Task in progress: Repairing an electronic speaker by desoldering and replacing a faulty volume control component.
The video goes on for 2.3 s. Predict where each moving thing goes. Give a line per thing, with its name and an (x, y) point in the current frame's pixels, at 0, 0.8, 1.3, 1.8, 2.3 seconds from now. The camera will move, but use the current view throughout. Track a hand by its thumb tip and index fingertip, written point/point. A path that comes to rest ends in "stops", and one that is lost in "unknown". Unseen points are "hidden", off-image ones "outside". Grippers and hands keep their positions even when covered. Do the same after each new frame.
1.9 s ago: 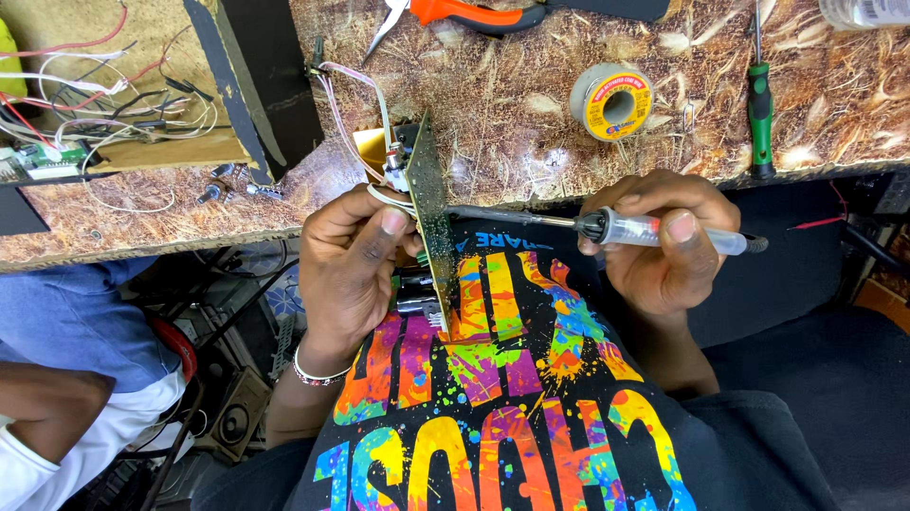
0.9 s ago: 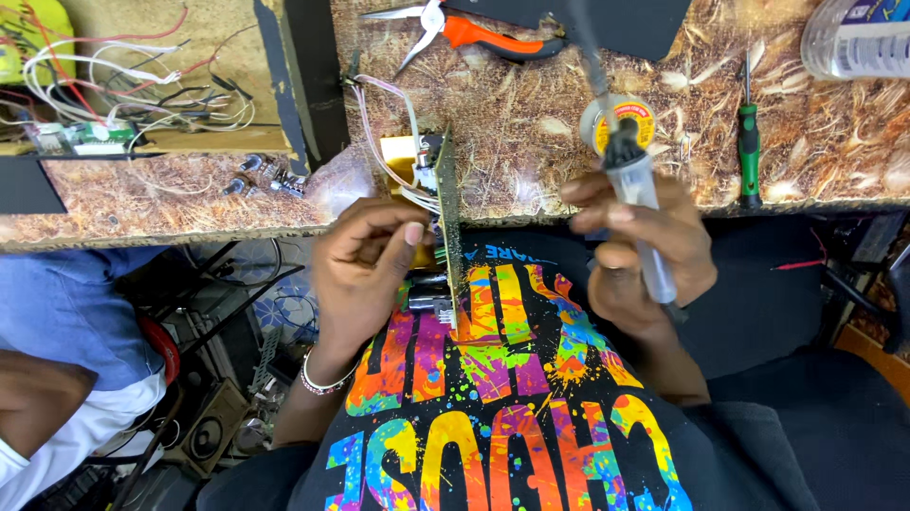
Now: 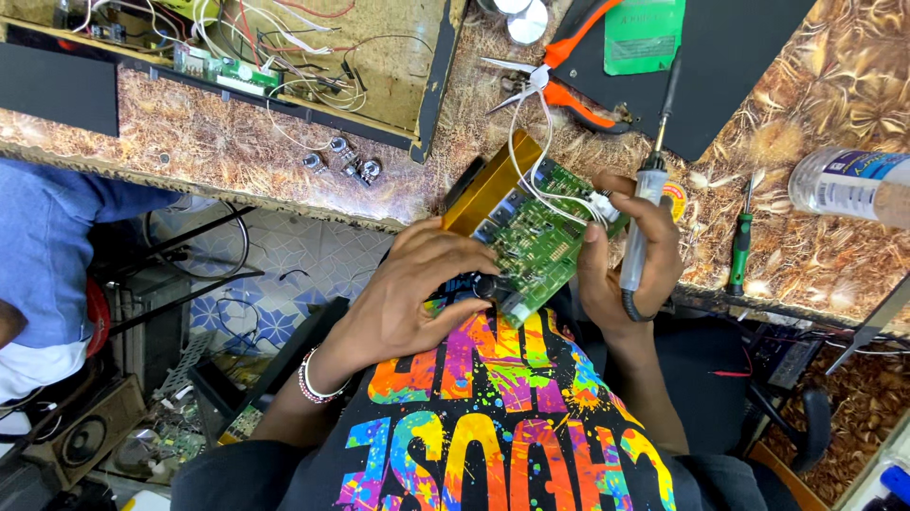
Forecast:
soldering iron with clear handle: (651, 177) (606, 164) (621, 163) (646, 206) (634, 206)
green circuit board with gold heatsink: (529, 230) (487, 193) (481, 199) (480, 183) (458, 183)
potentiometer with white cable: (532, 149) (519, 148) (553, 136) (566, 162) (605, 154)
left hand: (295, 235)/(303, 253) (293, 197)/(300, 212) (308, 200)/(313, 213) (337, 211)/(343, 229) (413, 139)/(421, 160)
right hand: (721, 222)/(714, 234) (659, 194)/(652, 208) (660, 196)/(654, 209) (671, 228)/(666, 240) (667, 229)/(663, 242)

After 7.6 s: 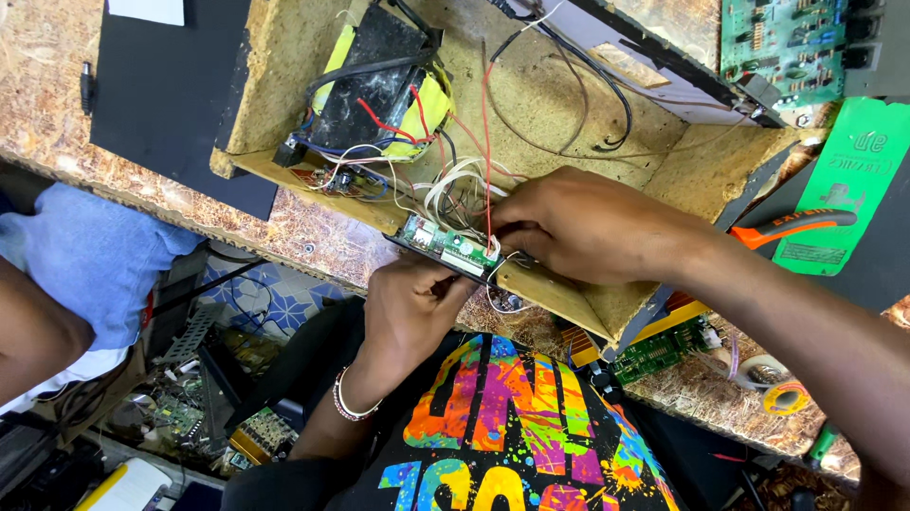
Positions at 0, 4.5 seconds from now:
open wooden speaker box: (512, 149) (498, 193)
left hand: (321, 269)/(328, 284) (276, 263)/(279, 313)
right hand: (738, 160)/(726, 181) (741, 159)/(731, 205)

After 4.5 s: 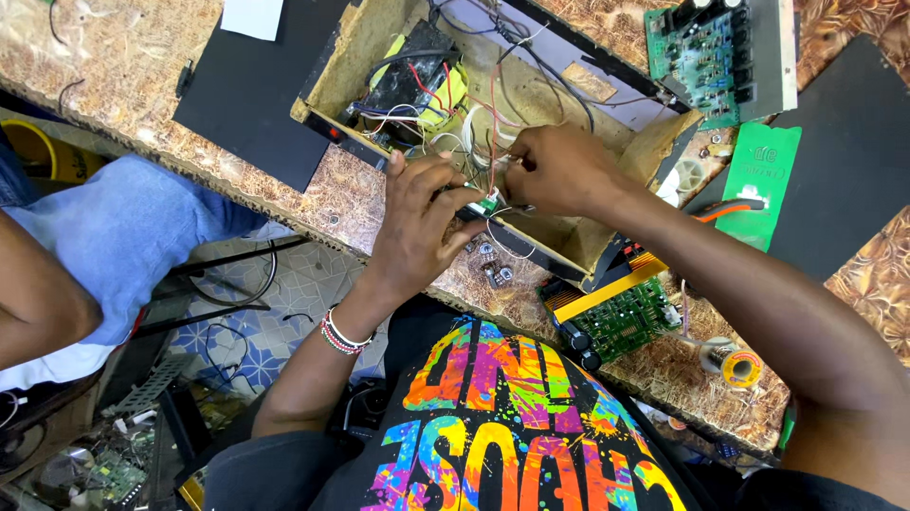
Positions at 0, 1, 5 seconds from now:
left hand: (329, 180)/(336, 194) (225, 154)/(225, 172) (257, 129)/(262, 140)
right hand: (658, 129)/(650, 142) (635, 84)/(623, 105) (589, 109)/(575, 123)

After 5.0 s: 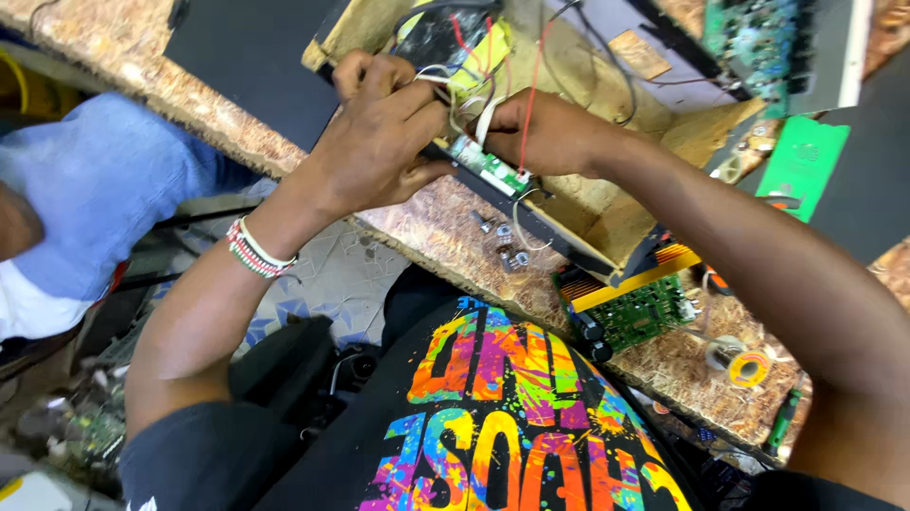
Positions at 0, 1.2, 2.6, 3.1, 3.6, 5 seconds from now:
open wooden speaker box: (547, 106) (544, 84) (563, 103) (551, 71) (560, 86) (555, 109)
left hand: (269, 83)/(277, 98) (266, 67)/(278, 91) (173, 38)/(178, 59) (204, 12)/(214, 36) (146, 19)/(149, 45) (281, 156)/(287, 172)
right hand: (651, 92)/(639, 108) (683, 107)/(671, 124) (637, 100)/(627, 126) unknown

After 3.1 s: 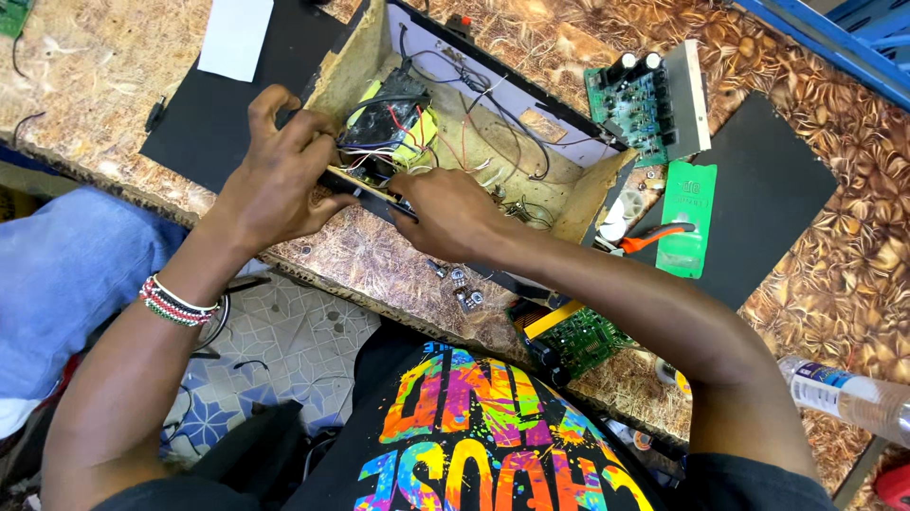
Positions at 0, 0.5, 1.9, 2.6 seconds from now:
open wooden speaker box: (462, 142) (463, 150) (466, 168) (456, 160)
left hand: (176, 116)/(186, 131) (127, 123)/(131, 140) (241, 227)/(246, 239) (236, 226)/(240, 240)

